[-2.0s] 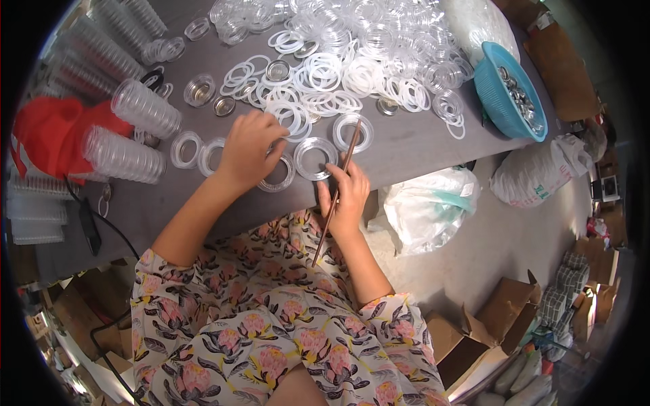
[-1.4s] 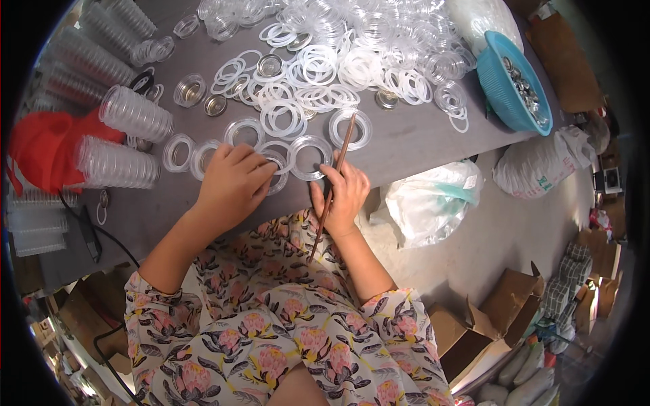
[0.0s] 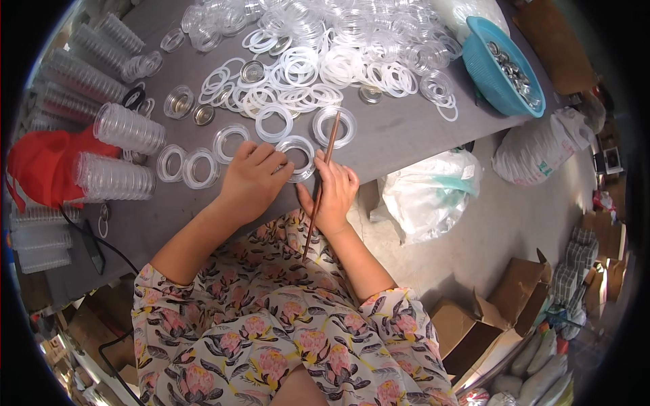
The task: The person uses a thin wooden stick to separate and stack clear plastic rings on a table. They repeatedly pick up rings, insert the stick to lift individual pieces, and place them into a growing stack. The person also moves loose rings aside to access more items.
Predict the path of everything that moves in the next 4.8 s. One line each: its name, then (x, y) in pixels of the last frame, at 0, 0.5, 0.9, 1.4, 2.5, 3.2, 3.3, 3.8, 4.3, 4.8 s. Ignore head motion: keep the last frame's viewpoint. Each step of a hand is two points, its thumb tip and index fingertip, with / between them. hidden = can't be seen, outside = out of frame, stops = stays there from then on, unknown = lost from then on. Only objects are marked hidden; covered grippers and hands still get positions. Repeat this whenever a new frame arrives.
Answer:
thin wooden stick: (321, 185) (319, 186) (320, 185) (340, 167) (326, 171) (330, 173) (330, 172) (334, 165) (331, 174) (336, 177)
white gasket ring: (295, 156) (295, 158) (246, 157) stops
short stack of clear plastic rings: (134, 69) (134, 69) (134, 69) (134, 69) (134, 69) (131, 65) (133, 64) (139, 62) (150, 61) (212, 43)
short stack of clear plastic rings: (150, 64) (150, 64) (150, 64) (150, 64) (150, 64) (155, 65) (156, 65) (158, 66) (170, 61) (228, 59)
left hand: (279, 177)/(290, 165) (278, 168)/(288, 158) (276, 158)/(275, 148) (288, 192)/(299, 158) (217, 98)/(209, 71) (152, 59)/(120, 70) (150, 61)/(119, 73) (145, 65)/(121, 71) (160, 63)/(136, 69) (237, 63)/(210, 33)
right hand: (301, 183)/(315, 160) (300, 182)/(318, 154) (299, 183)/(319, 153) (309, 163)/(333, 134) (309, 158)/(316, 135) (312, 163)/(319, 145) (313, 165)/(320, 149) (313, 170)/(321, 152) (314, 166)/(319, 146) (321, 157)/(325, 140)

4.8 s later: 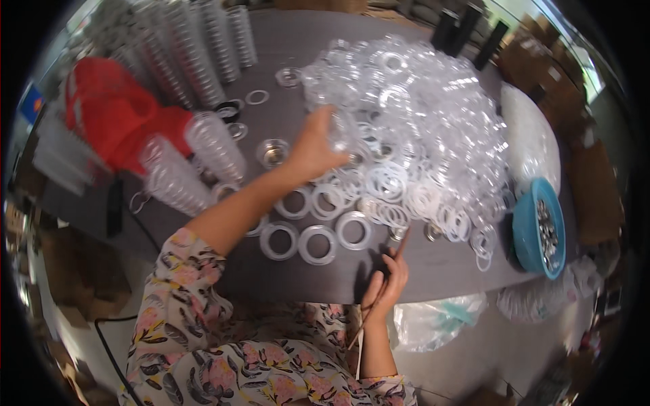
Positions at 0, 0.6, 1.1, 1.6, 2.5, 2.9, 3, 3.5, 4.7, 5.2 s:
thin wooden stick: (380, 290) (370, 291) (390, 285) (410, 282) (410, 300) (404, 287) (402, 287) (399, 286) stops
short stack of clear plastic rings: (342, 132) (341, 164) (385, 229) (420, 270) (417, 275) stops
short stack of clear plastic rings: (340, 145) (344, 187) (355, 191) stops
clear plastic ring: hidden hidden hidden (381, 253) (371, 258) stops
white gasket ring: hidden hidden hidden (402, 218) (402, 218) (400, 218) (398, 219) (377, 256) (370, 261) (370, 261)
white gasket ring: hidden hidden hidden hidden hidden hidden hidden (394, 218) (416, 260) (403, 261)
left hand: (344, 151)/(333, 107) (348, 171)/(342, 148) (360, 215)/(360, 211) (367, 276)/(371, 272) (361, 273)/(369, 267) (384, 220)/(386, 215) (382, 220)/(384, 217) (364, 243)/(367, 238) (406, 255)/(410, 246) (398, 250)/(401, 239)
right hand: (376, 270)/(385, 257) (374, 259)/(383, 249) (369, 262)/(411, 246) (393, 262)/(425, 256) (392, 283)/(431, 270) (381, 273)/(424, 262) stops

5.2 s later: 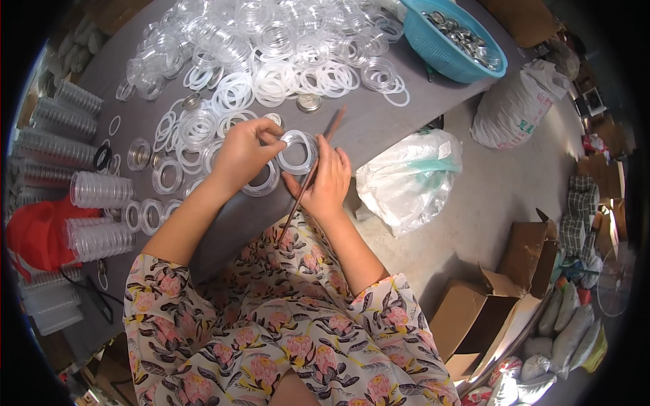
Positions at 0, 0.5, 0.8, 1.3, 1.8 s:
white gasket ring: (235, 91) (235, 91) (235, 91) (237, 88) (290, 137)
left hand: (282, 145)/(280, 133) (284, 147)/(280, 138) (278, 138)/(277, 130) (263, 101)/(263, 91) (279, 132)/(277, 137)

